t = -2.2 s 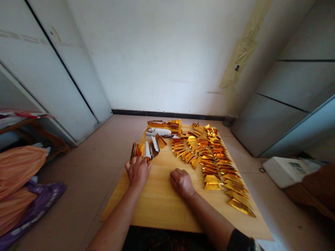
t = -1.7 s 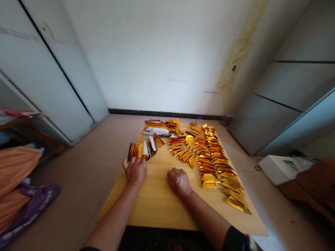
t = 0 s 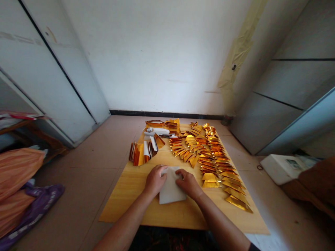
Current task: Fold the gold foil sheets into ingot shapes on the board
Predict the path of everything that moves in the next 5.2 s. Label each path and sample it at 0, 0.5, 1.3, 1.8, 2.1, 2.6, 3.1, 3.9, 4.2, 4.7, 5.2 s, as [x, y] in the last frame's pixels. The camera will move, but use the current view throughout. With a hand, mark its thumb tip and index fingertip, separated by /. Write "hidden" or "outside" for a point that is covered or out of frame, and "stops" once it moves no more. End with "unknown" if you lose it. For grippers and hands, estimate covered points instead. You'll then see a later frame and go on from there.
gold foil sheet with white back: [172, 185] [171, 188] [174, 183] [168, 173] [169, 173] [169, 174] [168, 173] [171, 173] [173, 173] stops
left hand: [165, 174]/[169, 166] [168, 178]/[173, 175] [167, 178]/[172, 175] [160, 175]/[167, 172] [159, 175]/[167, 165] [161, 175]/[167, 172] [160, 174]/[166, 171] [170, 179]/[174, 176] stops
right hand: [180, 181]/[175, 174] [181, 184]/[176, 180] [181, 190]/[178, 187] [176, 168]/[177, 170] [177, 171]/[177, 162] [178, 170]/[177, 170] [177, 171]/[176, 171] [179, 171]/[178, 171] [180, 172]/[179, 171] [178, 176]/[177, 179] [181, 176]/[177, 175]

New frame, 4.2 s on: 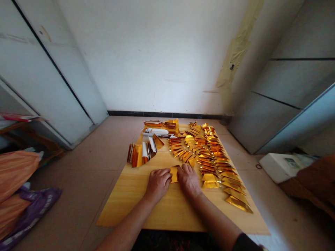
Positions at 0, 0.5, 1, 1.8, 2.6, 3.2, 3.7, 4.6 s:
left hand: [170, 178]/[173, 177] [168, 180]/[173, 177] [166, 181]/[173, 177] [163, 179]/[173, 173] [169, 182]/[173, 174] [170, 182]/[172, 173] [170, 181]/[173, 173] [167, 177]/[171, 176]
right hand: [180, 173]/[178, 172] [178, 177]/[177, 180] [181, 176]/[177, 176] [171, 178]/[170, 177] [177, 181]/[176, 180] [176, 178]/[175, 178] [176, 177]/[175, 178] [178, 175]/[175, 178]

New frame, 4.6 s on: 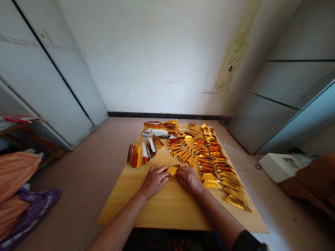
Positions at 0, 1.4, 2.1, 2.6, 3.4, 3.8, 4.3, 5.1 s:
left hand: [167, 177]/[171, 176] [164, 171]/[167, 164] [165, 175]/[169, 173] [161, 178]/[167, 176] [162, 178]/[166, 178] [165, 172]/[168, 166] [164, 172]/[167, 171] [164, 179]/[168, 179]
right hand: [177, 175]/[175, 178] [176, 165]/[177, 166] [172, 171]/[171, 172] [170, 172]/[171, 170] [183, 170]/[179, 168] [177, 170]/[176, 167] [179, 172]/[177, 171] [174, 179]/[174, 177]

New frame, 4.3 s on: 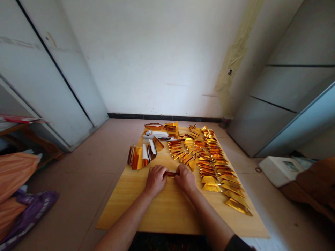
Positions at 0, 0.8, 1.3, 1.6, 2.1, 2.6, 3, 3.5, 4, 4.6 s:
left hand: [164, 174]/[167, 174] [164, 182]/[168, 182] [167, 182]/[171, 176] [165, 180]/[170, 176] [165, 178]/[170, 173] [159, 180]/[169, 170] [158, 180]/[165, 174] [157, 178]/[160, 178] [157, 177]/[157, 180] [161, 177]/[164, 174]
right hand: [179, 175]/[177, 173] [174, 181]/[175, 180] [176, 182]/[174, 172] [177, 180]/[174, 173] [177, 178]/[175, 180] [181, 181]/[176, 172] [180, 179]/[177, 180] [182, 180]/[177, 173] [182, 179]/[181, 180] [174, 188]/[173, 179]

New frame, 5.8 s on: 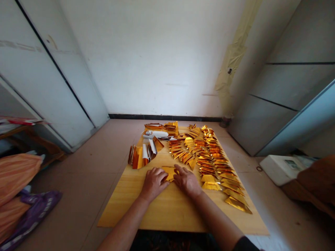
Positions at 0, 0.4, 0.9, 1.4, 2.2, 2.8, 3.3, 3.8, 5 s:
left hand: [168, 182]/[168, 176] [166, 177]/[168, 177] [165, 172]/[164, 175] [163, 174]/[162, 176] [166, 175]/[166, 176] [163, 180]/[167, 177] [162, 181]/[169, 176] [159, 183]/[166, 179] [163, 173]/[165, 173]
right hand: [176, 178]/[174, 181] [175, 180]/[174, 177] [178, 173]/[178, 175] [178, 172]/[178, 173] [178, 173]/[177, 174] [176, 171]/[174, 174] [174, 175]/[175, 174] [182, 173]/[177, 172] [181, 176]/[177, 174]

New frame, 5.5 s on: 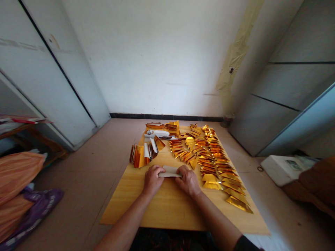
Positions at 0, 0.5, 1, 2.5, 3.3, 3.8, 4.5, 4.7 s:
gold foil sheet with white back: [170, 172] [170, 173] [170, 176] [171, 177] [168, 182] [170, 184] [170, 183] [170, 180]
left hand: [160, 176]/[165, 172] [157, 177]/[164, 170] [156, 181]/[166, 176] [165, 177]/[165, 179] [164, 177]/[169, 175] [165, 182]/[169, 181] [168, 196]/[170, 183] [168, 189]/[170, 184]
right hand: [179, 177]/[177, 175] [181, 178]/[176, 168] [180, 184]/[175, 179] [176, 172]/[174, 168] [171, 185]/[170, 179] [176, 192]/[175, 189] [174, 188]/[176, 188] [174, 186]/[177, 188]

